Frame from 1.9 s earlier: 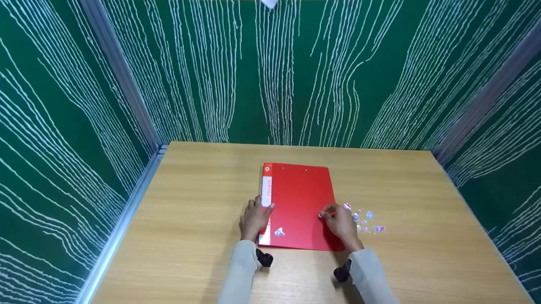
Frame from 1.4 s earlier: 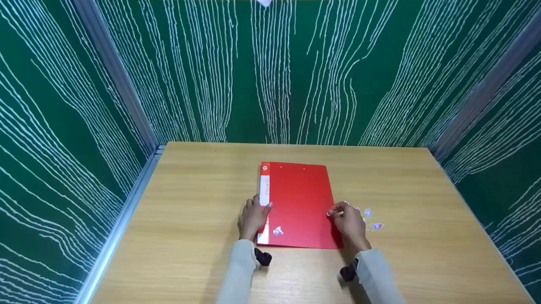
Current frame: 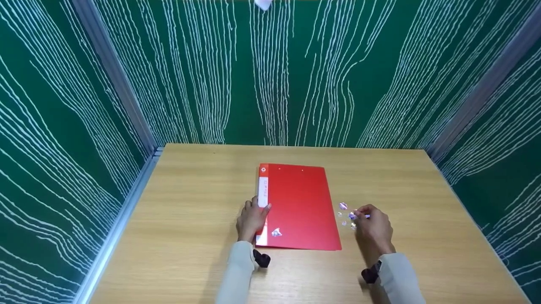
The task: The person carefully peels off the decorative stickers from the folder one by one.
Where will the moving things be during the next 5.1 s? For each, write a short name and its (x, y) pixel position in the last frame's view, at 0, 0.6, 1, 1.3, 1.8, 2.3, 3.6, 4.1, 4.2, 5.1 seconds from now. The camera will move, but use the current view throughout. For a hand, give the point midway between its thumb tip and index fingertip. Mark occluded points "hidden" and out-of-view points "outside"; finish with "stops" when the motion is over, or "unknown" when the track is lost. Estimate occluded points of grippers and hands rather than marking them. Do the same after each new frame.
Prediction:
small purple and white sticker: (356, 215) (369, 216) (374, 218) (376, 219) (377, 221) (376, 221) (377, 221) (376, 221) (375, 220) hidden
right hand: (367, 211) (381, 212) (387, 214) (389, 216) (390, 218) (390, 220) (392, 219) (391, 217) (390, 217) (363, 209)

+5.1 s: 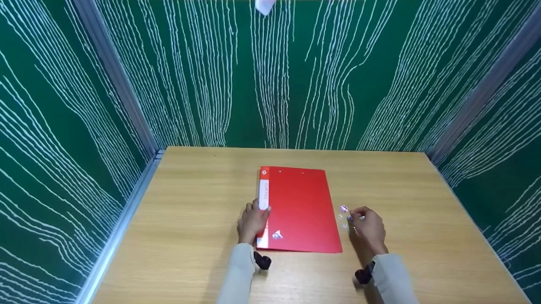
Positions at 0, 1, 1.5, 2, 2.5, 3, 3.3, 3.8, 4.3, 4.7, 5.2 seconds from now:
right hand: (363, 212) (327, 214) (311, 217) (299, 222) (292, 225) (288, 228) stops

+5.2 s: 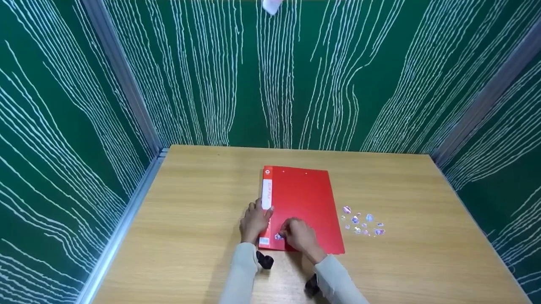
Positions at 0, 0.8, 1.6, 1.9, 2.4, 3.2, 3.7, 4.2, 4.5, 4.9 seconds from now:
larger white and purple figure sticker: (279, 236) (278, 236) (278, 236) (278, 236) (279, 236) (286, 228) (290, 224) (301, 223) (309, 218) (322, 215)
right hand: (292, 230) (290, 230) (292, 231) (292, 232) (293, 232) (298, 225) (302, 222) (313, 220) (322, 216) (335, 213)

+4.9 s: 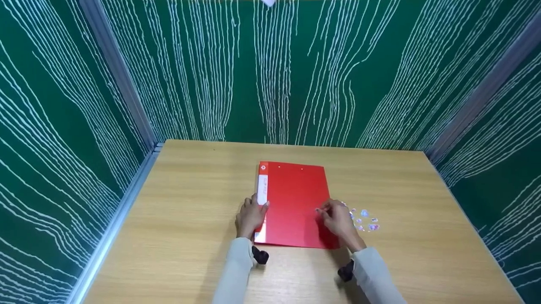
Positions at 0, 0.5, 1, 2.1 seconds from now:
larger white and purple figure sticker: (318, 210) (335, 210) (355, 210) (379, 213)
right hand: (330, 209) (350, 209) (372, 210) (392, 212)

